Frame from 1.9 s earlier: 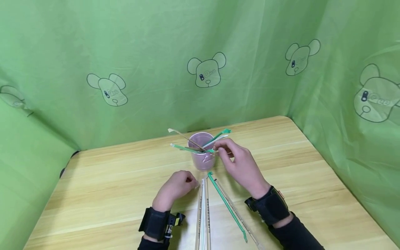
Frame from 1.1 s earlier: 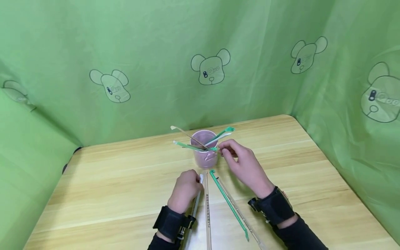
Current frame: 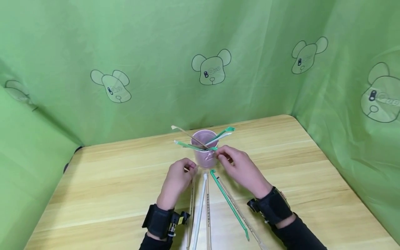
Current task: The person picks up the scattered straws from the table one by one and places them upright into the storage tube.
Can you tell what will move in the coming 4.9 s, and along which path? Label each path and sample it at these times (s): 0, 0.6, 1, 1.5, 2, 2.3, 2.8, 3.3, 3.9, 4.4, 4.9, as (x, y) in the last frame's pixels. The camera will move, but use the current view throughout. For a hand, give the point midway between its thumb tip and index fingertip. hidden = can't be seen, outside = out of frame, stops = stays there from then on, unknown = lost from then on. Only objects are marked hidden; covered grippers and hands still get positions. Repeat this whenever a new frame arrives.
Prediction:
brown paper-wrapped straw: (191, 208) (193, 180) (185, 162) (175, 148) (171, 146) (188, 147) (195, 147) stops
green wrapped straw: (231, 205) (231, 205) (231, 205) (231, 205) (231, 205) (231, 205) (231, 205) (231, 205) (234, 207) (232, 194) (227, 168)
left hand: (198, 169) (182, 147) (171, 140) (151, 142) (146, 145) (170, 143) (185, 144) (175, 140) (172, 140) (173, 140) (175, 141)
right hand: (218, 156) (217, 158) (216, 159) (215, 161) (215, 162) (216, 161) (213, 171) (216, 178) (220, 181) (224, 170) (226, 147)

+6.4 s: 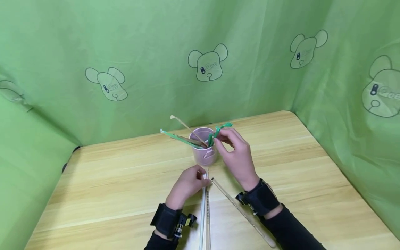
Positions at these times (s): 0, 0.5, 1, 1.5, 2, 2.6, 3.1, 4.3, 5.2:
white paper-wrapped straw: (202, 210) (203, 210) (196, 204) (189, 199) (183, 169) (173, 146) (168, 141) (191, 145) (197, 148)
brown paper-wrapped straw: (243, 212) (243, 212) (243, 212) (243, 212) (243, 212) (243, 212) (243, 212) (240, 204) (240, 202)
left hand: (210, 179) (209, 181) (207, 183) (200, 169) (187, 146) (172, 138) (159, 140) (188, 144) (185, 143)
right hand: (216, 138) (214, 143) (217, 142) (217, 143) (216, 146) (218, 154) (216, 171) (218, 186) (222, 180)

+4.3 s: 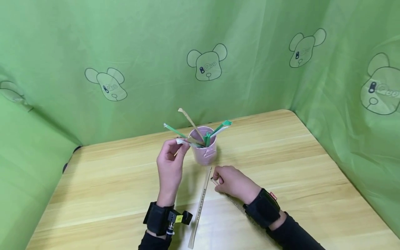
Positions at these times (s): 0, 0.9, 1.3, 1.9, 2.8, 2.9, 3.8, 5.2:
brown paper-wrapped straw: (239, 202) (240, 200) (239, 198) (234, 178) (227, 135) (227, 134) (229, 125) (214, 138)
brown paper-wrapped straw: (200, 208) (200, 208) (200, 208) (200, 208) (200, 208) (200, 208) (197, 205) (192, 200)
left hand: (188, 143) (184, 142) (176, 143) (191, 156) (207, 182) (207, 183) (207, 187) (204, 185)
right hand: (218, 185) (222, 179) (218, 174) (218, 154) (235, 128) (238, 126) (241, 124) (220, 136)

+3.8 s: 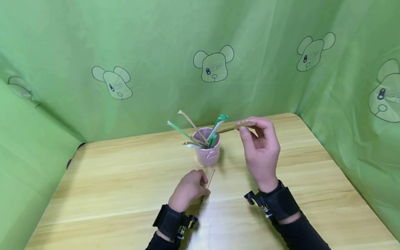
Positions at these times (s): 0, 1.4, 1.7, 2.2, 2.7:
brown paper-wrapped straw: (234, 128) (218, 140) stops
brown paper-wrapped straw: (199, 207) (195, 202) (194, 201) (191, 189) (188, 182)
left hand: (209, 189) (206, 186) (207, 186) (200, 175) (195, 169)
right hand: (246, 126) (224, 138) (225, 140) (222, 144) (220, 147)

